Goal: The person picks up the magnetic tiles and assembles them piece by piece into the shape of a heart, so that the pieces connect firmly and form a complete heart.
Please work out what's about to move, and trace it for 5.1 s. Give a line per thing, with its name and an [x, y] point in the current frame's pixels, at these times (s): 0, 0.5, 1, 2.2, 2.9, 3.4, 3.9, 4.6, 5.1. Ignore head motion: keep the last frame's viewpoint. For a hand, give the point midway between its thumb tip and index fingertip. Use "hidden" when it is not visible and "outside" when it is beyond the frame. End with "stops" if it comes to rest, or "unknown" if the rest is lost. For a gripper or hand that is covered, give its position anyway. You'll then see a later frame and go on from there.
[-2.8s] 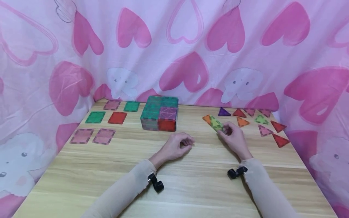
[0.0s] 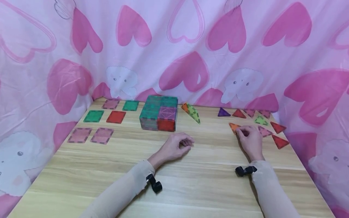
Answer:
orange triangle tile: [234, 128] [212, 141] [197, 151] [191, 143] stops
red triangle tile: [280, 142] [280, 142] [280, 142] [280, 141] [285, 142] [271, 138] [221, 142] [201, 144] [201, 144]
right hand: [238, 130] [217, 144] [203, 154] [286, 139] [286, 140] [270, 136] [220, 141] [203, 147] [224, 136]

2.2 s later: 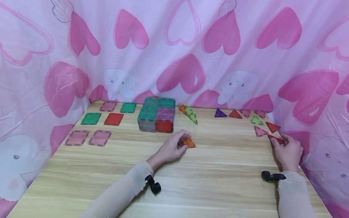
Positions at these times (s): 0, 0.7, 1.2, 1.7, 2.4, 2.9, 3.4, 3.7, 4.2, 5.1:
red triangle tile: [275, 140] [280, 140] [267, 137] [218, 141] [199, 144] stops
pink triangle tile: [260, 131] [260, 131] [260, 131] [260, 131] [260, 131] [260, 131] [258, 130] [258, 131] [256, 133] [249, 138]
right hand: [281, 138] [281, 139] [266, 135] [217, 140] [201, 147] [221, 136] [261, 130] [262, 133] [257, 137] [249, 140]

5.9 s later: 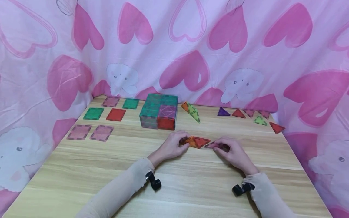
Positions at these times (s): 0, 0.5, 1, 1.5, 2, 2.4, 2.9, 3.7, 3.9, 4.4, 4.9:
orange triangle tile: [191, 142] [192, 142] [206, 140] [221, 124] [208, 113] [200, 107] stops
red triangle tile: [201, 142] [202, 142] [217, 139] [230, 125] [214, 116] [206, 110] stops
pink triangle tile: [213, 145] [210, 145] [225, 140] [235, 133] [217, 123] [209, 116] stops
purple triangle tile: [223, 113] [223, 113] [223, 113] [223, 113] [223, 113] [223, 113] [223, 113] [224, 122] [222, 127] [202, 143] [202, 145]
left hand: [191, 143] [191, 143] [192, 144] [192, 145] [192, 145] [192, 145] [192, 145] [192, 145] [192, 145] [194, 145] [197, 148]
right hand: [214, 149] [214, 149] [229, 143] [239, 138] [221, 128] [212, 120] [219, 115] [225, 126] [223, 131] [207, 147] [232, 132]

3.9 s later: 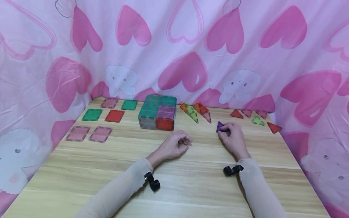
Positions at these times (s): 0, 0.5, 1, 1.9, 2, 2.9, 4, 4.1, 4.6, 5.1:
purple triangle tile: [220, 127] [201, 143] [200, 145] [196, 148] [195, 148] [190, 145] stops
red triangle tile: [274, 128] [274, 128] [274, 128] [272, 128] [271, 129] [273, 134] [214, 140] [209, 143] [201, 144] [200, 144]
left hand: [190, 146] [192, 145] [196, 148] [193, 152] [193, 152] [191, 145] stops
right hand: [221, 132] [205, 147] [230, 132] [277, 133] [275, 134] [271, 132] [211, 142] [206, 144] [201, 144] [224, 129]

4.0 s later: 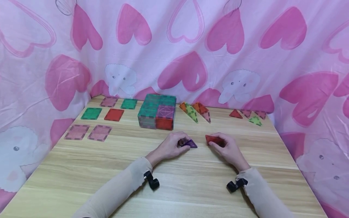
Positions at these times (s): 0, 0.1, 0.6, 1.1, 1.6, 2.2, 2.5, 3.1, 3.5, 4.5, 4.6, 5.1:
purple triangle tile: [190, 144] [190, 144] [190, 144] [190, 144] [190, 144] [190, 144] [191, 143] [191, 144] [190, 144] [190, 144] [191, 144] [210, 138]
red triangle tile: [213, 140] [208, 142] [200, 143] [200, 144] [200, 143] [201, 143] [201, 143] [201, 143] [200, 143] [200, 143] [201, 143] [221, 136]
lime green triangle tile: [255, 121] [255, 121] [255, 121] [255, 121] [255, 121] [253, 121] [252, 127] [253, 129] [244, 131] [209, 146] [210, 146] [229, 137]
right hand: [210, 141] [206, 143] [201, 143] [224, 128] [256, 121] [257, 125] [252, 129] [252, 128] [244, 133] [205, 150] [207, 149] [227, 140]

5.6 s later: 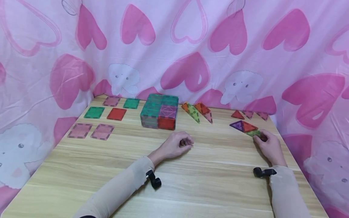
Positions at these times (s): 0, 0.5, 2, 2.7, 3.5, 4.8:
purple triangle tile: [237, 125] [232, 120] [219, 109] stops
red triangle tile: [248, 127] [241, 123] [225, 112] stops
lime green triangle tile: [255, 133] [247, 130] [229, 119] stops
red triangle tile: [237, 115] [237, 115] [236, 115] [239, 134] [196, 147] [195, 147]
right hand: [256, 135] [248, 133] [241, 120] [245, 135] [208, 146] [251, 120]

